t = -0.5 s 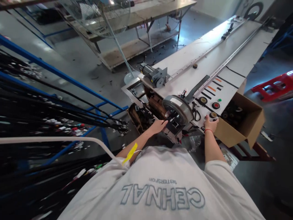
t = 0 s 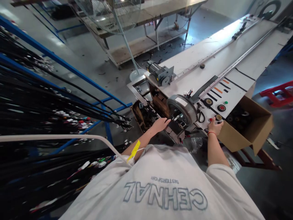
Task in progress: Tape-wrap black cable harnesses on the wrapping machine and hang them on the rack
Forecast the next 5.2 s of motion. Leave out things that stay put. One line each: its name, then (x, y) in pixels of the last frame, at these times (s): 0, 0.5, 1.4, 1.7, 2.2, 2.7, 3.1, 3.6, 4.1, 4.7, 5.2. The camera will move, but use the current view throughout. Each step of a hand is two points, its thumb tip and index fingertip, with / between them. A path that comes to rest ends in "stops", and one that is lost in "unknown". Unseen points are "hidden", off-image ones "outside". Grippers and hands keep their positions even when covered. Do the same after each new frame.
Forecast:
black cable harness: (172, 119) (171, 119) (169, 119) (167, 122) (170, 120) (163, 125) (166, 122) (168, 119) (171, 119) (170, 116) (167, 121)
left hand: (170, 120)/(166, 125) (170, 121)/(168, 125) (164, 125)/(164, 129) (161, 127)/(160, 133) (168, 123)/(167, 128) (154, 135)/(152, 138) (159, 128)/(159, 131) (169, 122)/(169, 124) (168, 118)/(170, 123) (168, 115)/(170, 118) unknown

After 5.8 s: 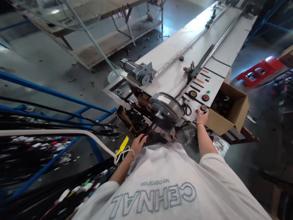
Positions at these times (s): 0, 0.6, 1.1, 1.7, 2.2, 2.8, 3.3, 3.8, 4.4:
black cable harness: (151, 129) (155, 127) (150, 131) (154, 122) (157, 121) (163, 115) (153, 106) (154, 110) (166, 117)
black-handled scissors: (186, 107) (186, 107) (186, 107) (186, 107) (186, 107) (184, 102) (181, 129) (190, 129) (187, 113)
left hand: (147, 137)/(147, 138) (156, 136)/(153, 137) (146, 139)/(145, 142) (150, 131)/(150, 132) (154, 120)/(156, 122) (164, 113)/(162, 118) (156, 107)/(151, 105) (156, 111)/(154, 118) (167, 118)/(167, 121)
right hand: (198, 109)/(208, 111) (202, 109)/(208, 111) (198, 109)/(208, 111) (198, 109)/(208, 111) (192, 99)/(198, 96) (176, 97)/(173, 102) (182, 124)/(175, 129) (187, 120)/(187, 134) (203, 96)/(206, 95)

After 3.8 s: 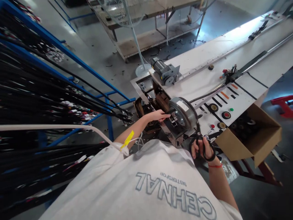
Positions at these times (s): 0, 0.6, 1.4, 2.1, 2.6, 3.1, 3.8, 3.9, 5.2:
black cable harness: (169, 112) (179, 123) (167, 127) (172, 123) (171, 123) (169, 124) (167, 125) (167, 125) (167, 122)
black-handled scissors: (201, 144) (200, 127) stops
left hand: (171, 115)/(167, 121) (180, 124)/(179, 128) (164, 133)/(162, 135) (168, 125)/(169, 129) (170, 125)/(169, 129) (166, 127)/(168, 130) (165, 130)/(163, 126) (165, 130)/(164, 127) (164, 124)/(163, 121)
right hand: (201, 135)/(196, 148) (224, 113)/(227, 113) (226, 113)/(230, 112) unknown

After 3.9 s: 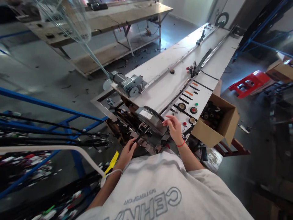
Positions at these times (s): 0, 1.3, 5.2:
left hand: (137, 143)/(137, 140) (134, 137)/(135, 133) unknown
right hand: (168, 120)/(166, 118) (146, 134)/(145, 127) (185, 124)/(193, 128)

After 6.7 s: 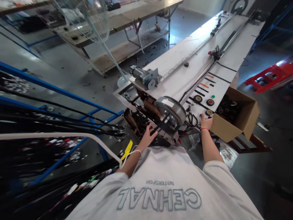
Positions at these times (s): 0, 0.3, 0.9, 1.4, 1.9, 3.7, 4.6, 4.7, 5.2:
black cable harness: (158, 126) (159, 122) (157, 126) (154, 130) (157, 124) (157, 127) (158, 126) (157, 125) (154, 131)
left hand: (157, 132)/(153, 125) (161, 126)/(158, 120) (154, 137)/(153, 138) (149, 142)/(148, 142) (154, 133)/(153, 130) (155, 133)/(155, 136) (160, 127)/(158, 129) (159, 128)/(158, 130) (150, 137)/(150, 139)

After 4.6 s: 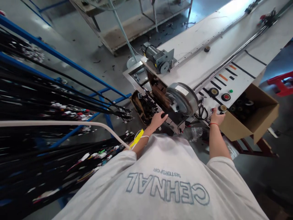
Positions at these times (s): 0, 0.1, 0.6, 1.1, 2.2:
black cable harness: (166, 114) (165, 113) (161, 118) (165, 114) (172, 108)
left hand: (167, 115)/(166, 117) (167, 116)/(165, 118) (157, 123)/(156, 125) (164, 116)/(165, 118) (176, 103)/(175, 108)
right hand: (215, 108)/(223, 113) (215, 108)/(223, 113) (214, 108)/(221, 113) (214, 108)/(222, 113) (178, 76)/(180, 85)

